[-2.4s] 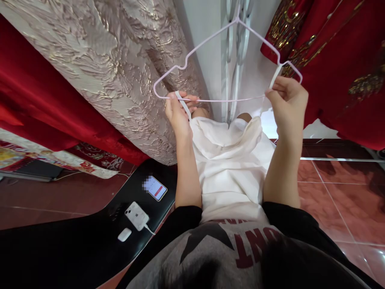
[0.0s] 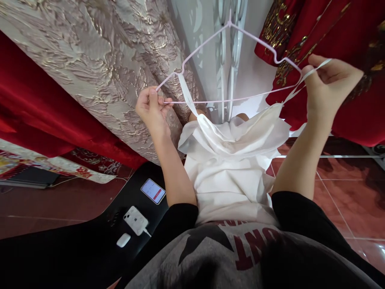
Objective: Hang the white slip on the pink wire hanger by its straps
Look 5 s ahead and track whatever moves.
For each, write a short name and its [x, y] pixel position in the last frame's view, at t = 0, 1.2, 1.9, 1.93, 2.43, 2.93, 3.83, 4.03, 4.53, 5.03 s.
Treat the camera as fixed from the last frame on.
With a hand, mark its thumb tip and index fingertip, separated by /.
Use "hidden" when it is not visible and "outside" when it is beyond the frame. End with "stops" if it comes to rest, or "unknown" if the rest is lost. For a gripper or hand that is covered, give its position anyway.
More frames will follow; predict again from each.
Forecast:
pink wire hanger: [230, 66] [234, 68] [234, 69] [234, 69] [229, 68] [230, 67] [232, 68] [234, 68] [244, 65] [236, 67]
white slip with straps: [232, 159] [227, 163] [226, 164] [226, 164] [227, 164] [227, 162] [228, 162] [230, 163] [223, 165] [225, 164]
left hand: [150, 87]/[157, 90] [185, 95]/[183, 93] [150, 102]/[137, 99] [150, 104]/[140, 100] [161, 95]/[169, 97] [163, 97]/[169, 99] [164, 98]/[170, 100] [166, 99]/[172, 101] [166, 105]/[160, 97] [176, 80]/[157, 66]
right hand: [304, 69]/[305, 63] [226, 107]/[226, 109] [227, 108]/[225, 109] [227, 108]/[225, 108] [280, 89]/[283, 76] [307, 52]/[300, 37] [300, 80]/[320, 60] [340, 85]/[351, 72] [249, 92]/[258, 89] [242, 96]/[251, 95]

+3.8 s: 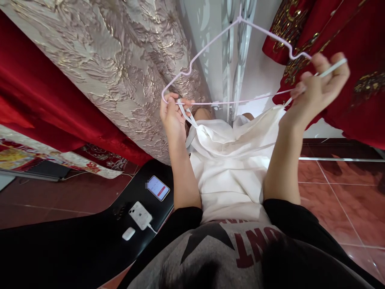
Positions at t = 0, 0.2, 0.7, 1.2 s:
pink wire hanger: [239, 66] [242, 66] [252, 63] [244, 64]
left hand: [170, 96]/[177, 97] [173, 97]/[179, 98] [173, 102]/[167, 94] [183, 78]/[165, 64]
right hand: [310, 78]/[332, 57] [354, 83]/[367, 69] [256, 91]/[265, 88] [249, 95]/[258, 93]

